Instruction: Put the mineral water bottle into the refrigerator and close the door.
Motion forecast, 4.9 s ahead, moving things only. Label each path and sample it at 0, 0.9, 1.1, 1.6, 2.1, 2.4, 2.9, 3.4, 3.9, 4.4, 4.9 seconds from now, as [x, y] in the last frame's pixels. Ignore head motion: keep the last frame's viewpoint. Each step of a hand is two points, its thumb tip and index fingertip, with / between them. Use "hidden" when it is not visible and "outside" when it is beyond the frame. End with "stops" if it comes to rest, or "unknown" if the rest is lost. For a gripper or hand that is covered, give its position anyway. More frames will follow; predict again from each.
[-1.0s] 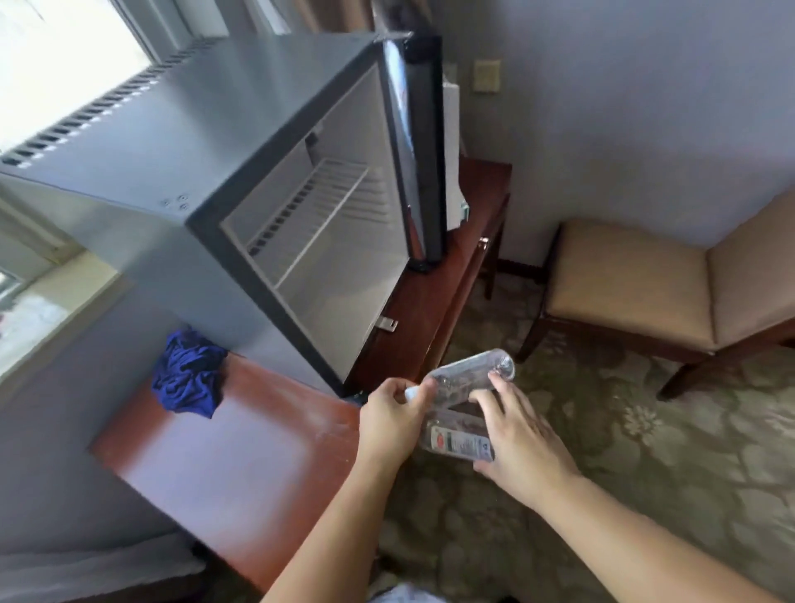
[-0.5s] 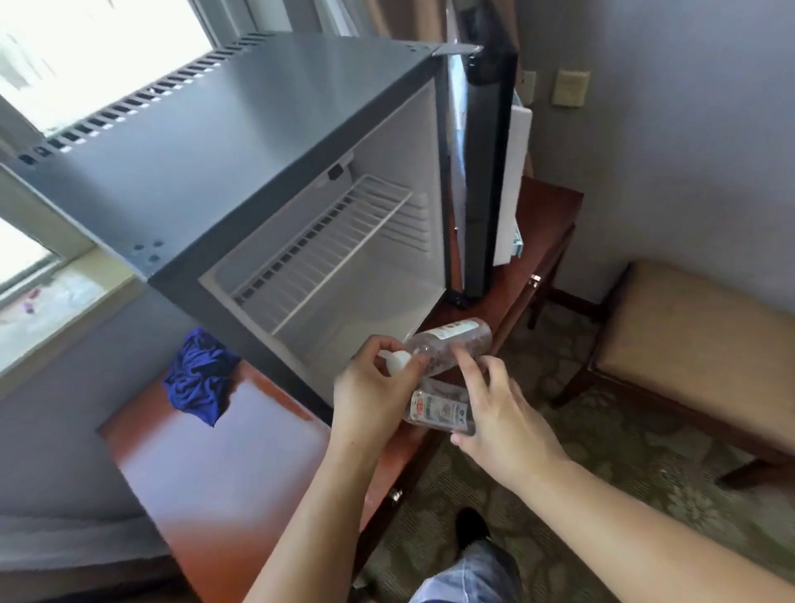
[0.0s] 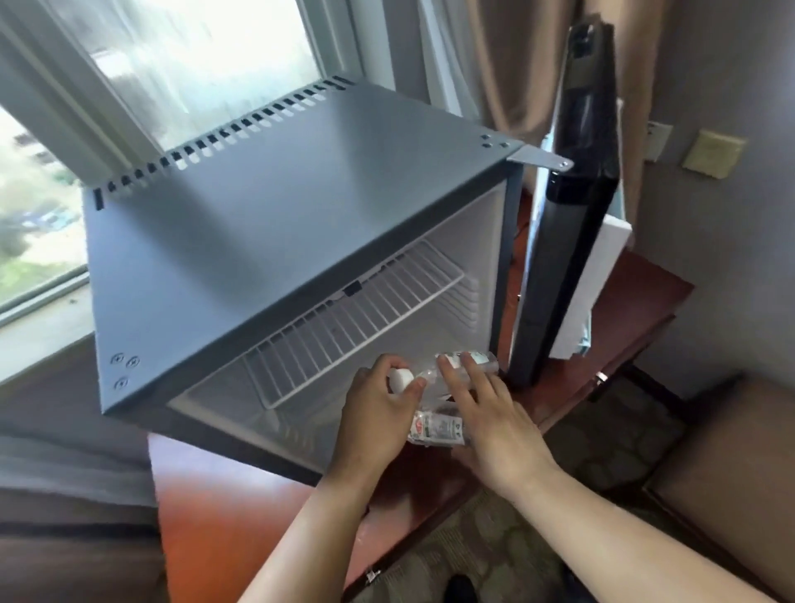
clear water bottle with white cap: [445, 374] [353, 365] [358, 347] [366, 332] [372, 320] [372, 318] [392, 314] hidden hidden hidden hidden
clear water bottle with white cap: [432, 428] [422, 352] [419, 327] [411, 309] [404, 295] [406, 296] [418, 297] hidden hidden hidden hidden
black mini fridge door: [569, 236] [569, 236] [569, 236] [569, 236] [569, 236] [569, 236] [569, 236] [616, 221] [619, 220] [662, 239] [740, 354]
left hand: [425, 375]/[411, 368] [364, 345]/[352, 344] [364, 343]/[348, 342] unknown
right hand: [450, 446]/[448, 352] [424, 371]/[420, 334] [412, 349]/[419, 317] unknown

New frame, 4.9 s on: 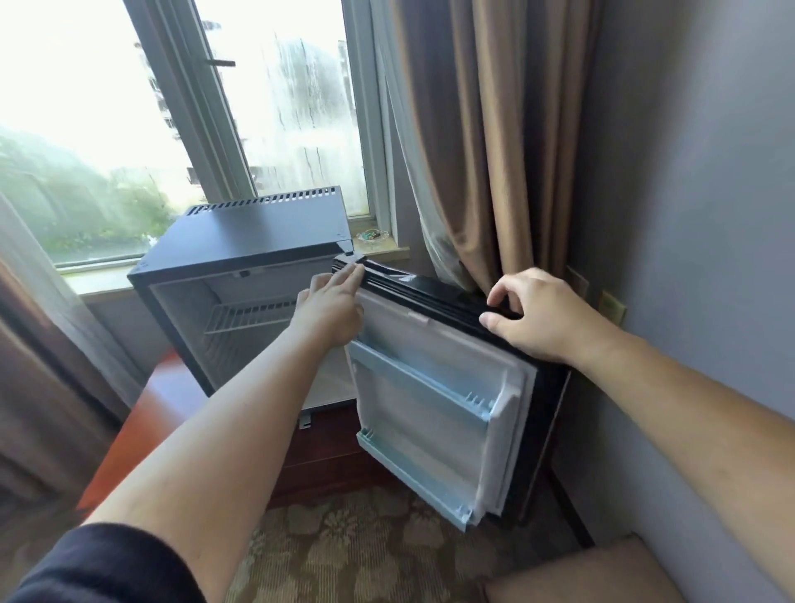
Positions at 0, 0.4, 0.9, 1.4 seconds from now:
black mini fridge door: [441, 398] [315, 445] [223, 363] [251, 343]
left hand: [354, 303]/[360, 266] [256, 347]/[274, 333] [113, 360]/[116, 320] [129, 317]/[138, 277]
right hand: [475, 324]/[487, 314] [276, 374]/[313, 378] [162, 373]/[170, 326] [186, 319]/[191, 288]

